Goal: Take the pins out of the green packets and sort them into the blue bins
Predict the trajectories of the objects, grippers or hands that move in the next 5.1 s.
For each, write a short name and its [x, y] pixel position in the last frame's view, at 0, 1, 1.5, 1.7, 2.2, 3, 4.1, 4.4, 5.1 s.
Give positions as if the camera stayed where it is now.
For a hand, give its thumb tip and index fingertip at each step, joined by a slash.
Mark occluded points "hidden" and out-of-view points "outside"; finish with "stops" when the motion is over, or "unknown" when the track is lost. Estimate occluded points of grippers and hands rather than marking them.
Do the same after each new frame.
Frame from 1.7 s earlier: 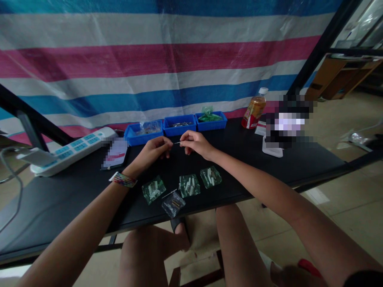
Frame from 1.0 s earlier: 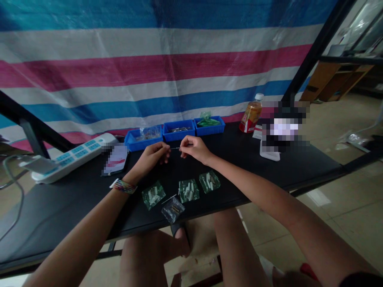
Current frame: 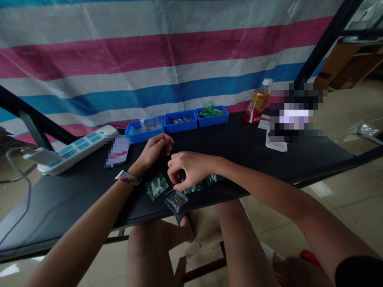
thin metal pin: [171, 191] [175, 140] [176, 139] [177, 139] [175, 137] [178, 117] hidden hidden hidden
thin metal pin: hidden [177, 165] [177, 165] [177, 165] [177, 165] [177, 165] [180, 146] [179, 140] [180, 139]
left hand: [170, 138]/[171, 143] [172, 139]/[169, 147] [173, 140]/[172, 144] [174, 141]/[172, 142] [172, 136]/[171, 142] [170, 138]/[169, 142] [173, 138]/[173, 145] [174, 140]/[172, 147] [177, 144]/[170, 143]
right hand: [175, 185]/[180, 184] [180, 140]/[182, 139] [181, 139]/[182, 139] [181, 138]/[182, 138] [180, 139]/[181, 136] [187, 125]/[185, 114] [176, 149]/[179, 146] [178, 142]/[180, 140] [180, 136]/[184, 135]

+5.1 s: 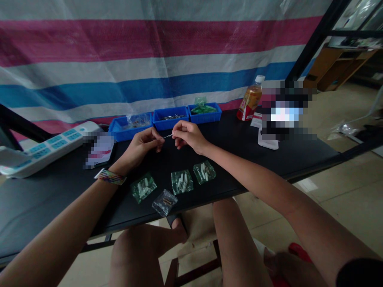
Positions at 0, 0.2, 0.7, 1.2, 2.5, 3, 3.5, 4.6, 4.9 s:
small green packet: [144, 187] [144, 187] [144, 187] [144, 187] [165, 134] [168, 137] [200, 104] hidden hidden
small green packet: [204, 172] [204, 172] [204, 172] [204, 172] [204, 172] [204, 172] [204, 172] [205, 174] [180, 135]
left hand: [166, 142]/[159, 142] [165, 141]/[161, 143] [165, 141]/[160, 143] [158, 134]/[156, 137] [164, 135]/[159, 141] [163, 137]/[161, 139] [160, 135]/[161, 137] [162, 140]/[162, 142] [159, 135]/[163, 138]
right hand: [170, 134]/[175, 133] [171, 135]/[175, 133] [171, 137]/[174, 134] [177, 123]/[176, 115] [163, 139]/[169, 136] [174, 134]/[166, 129] [204, 107]/[199, 101] [207, 176]/[207, 166] [182, 141]/[186, 133]

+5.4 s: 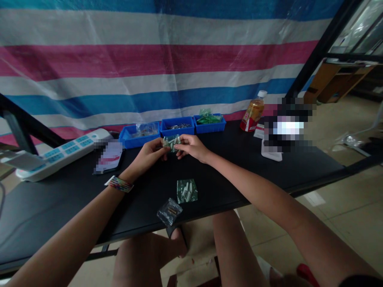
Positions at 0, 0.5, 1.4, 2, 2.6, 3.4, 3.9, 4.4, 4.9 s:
small green packet: [187, 191] [187, 191] [187, 191] [187, 191] [173, 146] [168, 140] [169, 140] [175, 130] [167, 141]
left hand: [172, 148]/[168, 150] [169, 145]/[170, 149] [171, 146]/[170, 143] [171, 150]/[171, 149] [172, 148]/[169, 147] [171, 144]/[166, 143] [172, 147]/[167, 143] [162, 136]/[164, 145] [167, 140]/[166, 140]
right hand: [170, 148]/[175, 145] [178, 143]/[172, 140] [199, 120]/[193, 117] [189, 171]/[190, 167] [169, 147]/[173, 140] [169, 141]/[175, 139] [168, 141]/[173, 140] [173, 133]/[174, 135] [169, 139]/[169, 136]

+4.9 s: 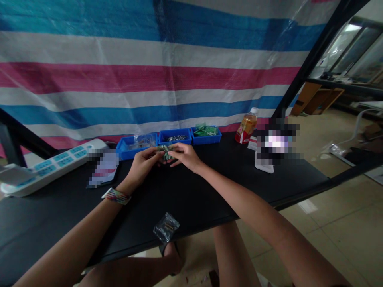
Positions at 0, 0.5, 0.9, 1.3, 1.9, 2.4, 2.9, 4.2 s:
small green packet: [166, 154] [204, 129] [198, 133] hidden hidden hidden hidden hidden
small clear packet: [166, 227] [166, 227] [166, 227] [164, 227] [173, 175] [169, 158] [165, 157] hidden
left hand: [166, 153]/[165, 153] [163, 154]/[163, 153] [162, 157]/[163, 155] [163, 158]/[164, 155] [166, 159]/[167, 158] [169, 160]/[166, 160] [164, 155]/[164, 161] [147, 154]/[146, 148]
right hand: [168, 152]/[168, 149] [209, 132]/[210, 128] [197, 135]/[195, 133] [167, 224]/[164, 216] [172, 181]/[172, 170] [167, 157]/[173, 155] [170, 157]/[166, 159] [166, 160]/[165, 156]

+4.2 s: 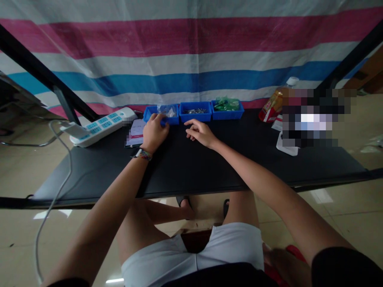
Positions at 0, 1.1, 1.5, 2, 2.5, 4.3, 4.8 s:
blue plastic bin: [162, 115] [208, 135] [214, 127] [223, 107] [217, 104] hidden [166, 112]
bunch of clear packets: [168, 111] [196, 132] [206, 139] [212, 141] [210, 136] [208, 147] [208, 147]
left hand: [169, 123]/[168, 118] [216, 123]/[209, 127] [199, 134]/[195, 122] [220, 145]/[217, 125] [224, 142]/[222, 129] unknown
right hand: [186, 130]/[185, 126] [213, 131]/[209, 125] [211, 123]/[207, 114] [221, 105]/[216, 95] [226, 92]/[219, 96] [208, 120]/[201, 114] [209, 118]/[203, 115]

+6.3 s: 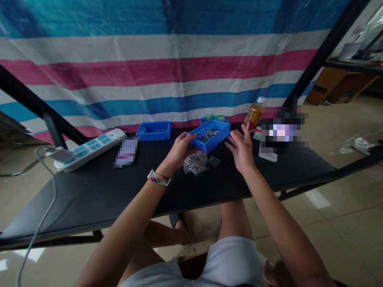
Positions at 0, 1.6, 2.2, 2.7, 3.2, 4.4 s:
blue plastic bin: [210, 136] hidden [202, 143] [199, 137] [203, 135] [184, 128]
bunch of clear packets: [199, 163] [183, 146] [185, 148] [186, 147] [188, 148] [199, 153]
pile of metal pins: [209, 136] hidden [201, 154] [196, 159] [200, 163] [200, 163]
left hand: [198, 135]/[194, 138] [185, 134]/[183, 142] [188, 135]/[187, 143] [190, 138]/[191, 145] [191, 140]/[190, 144] [194, 148]/[199, 150]

